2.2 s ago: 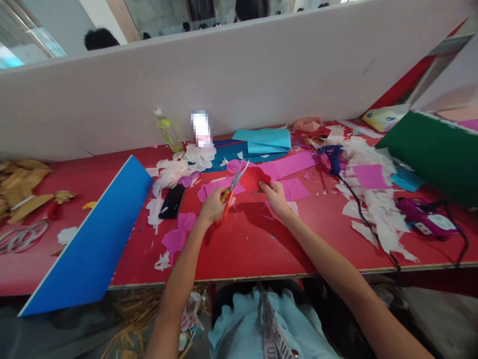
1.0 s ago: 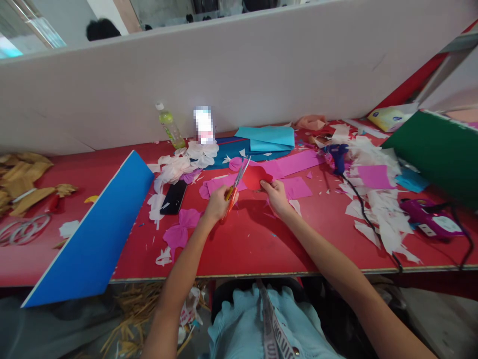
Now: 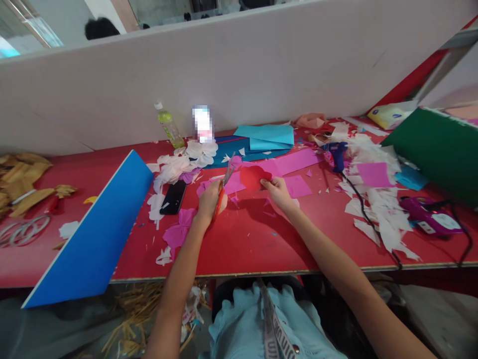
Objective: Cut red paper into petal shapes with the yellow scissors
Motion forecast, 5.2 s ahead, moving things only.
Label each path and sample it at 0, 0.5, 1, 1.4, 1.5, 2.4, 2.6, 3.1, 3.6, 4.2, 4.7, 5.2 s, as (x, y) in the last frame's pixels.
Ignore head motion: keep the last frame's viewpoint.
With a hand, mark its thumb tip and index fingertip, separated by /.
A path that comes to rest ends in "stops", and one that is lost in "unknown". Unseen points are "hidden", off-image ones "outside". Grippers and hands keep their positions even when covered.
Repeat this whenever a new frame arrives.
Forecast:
yellow-handled scissors: (223, 185) (228, 186) (229, 187) (230, 187) (230, 187) (226, 189) (227, 190) (229, 192) (229, 192) (230, 191) (223, 184) (231, 192)
red paper petal: (253, 180) (251, 183) (251, 184) (252, 184) (252, 184) (252, 189) stops
left hand: (221, 194)/(226, 183) (225, 197)/(226, 186) (225, 197)/(226, 190) (226, 196)/(226, 192) (227, 196)/(226, 190) (219, 195)/(222, 185) (219, 195)/(223, 188) (223, 196)/(226, 190) (222, 195)/(224, 197) (224, 195)/(223, 197) (218, 191)/(221, 181) (224, 196)/(226, 190)

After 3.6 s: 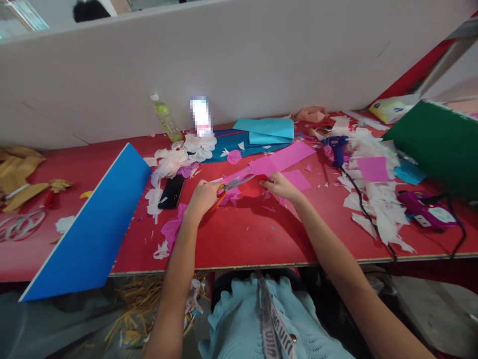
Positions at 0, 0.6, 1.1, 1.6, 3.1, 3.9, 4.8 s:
yellow-handled scissors: (228, 186) (229, 186) (222, 178) (230, 186) (230, 185) (228, 183) (231, 186)
left hand: (221, 189)/(223, 191) (222, 190)/(222, 192) (217, 185)/(219, 175) (223, 191)/(225, 184) (225, 189)/(224, 194) (224, 189)/(220, 191) (225, 190)/(229, 184)

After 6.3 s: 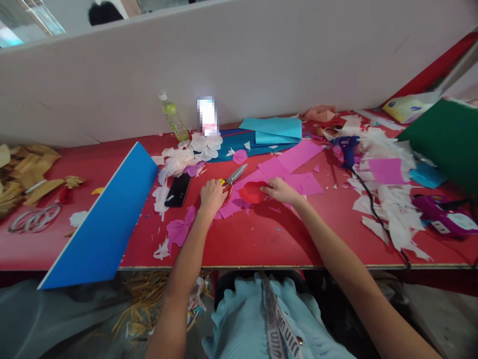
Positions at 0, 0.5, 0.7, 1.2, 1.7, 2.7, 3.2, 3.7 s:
yellow-handled scissors: (229, 181) (225, 183) (225, 183) (225, 183) (225, 183) (225, 183) (227, 185) (220, 171)
left hand: (227, 188)/(220, 184) (242, 190)/(245, 186) (241, 191)/(244, 187) (243, 191)/(245, 190) (242, 191)/(244, 190) (238, 187)/(239, 186) (230, 194)/(221, 191) (220, 183)/(218, 177)
right hand: (261, 188)/(272, 192) (259, 191)/(268, 196) (258, 192)/(266, 197) (257, 194)/(263, 201) (256, 196)/(262, 203) (255, 190)/(256, 194) (257, 188)/(260, 192) (259, 185)/(261, 189)

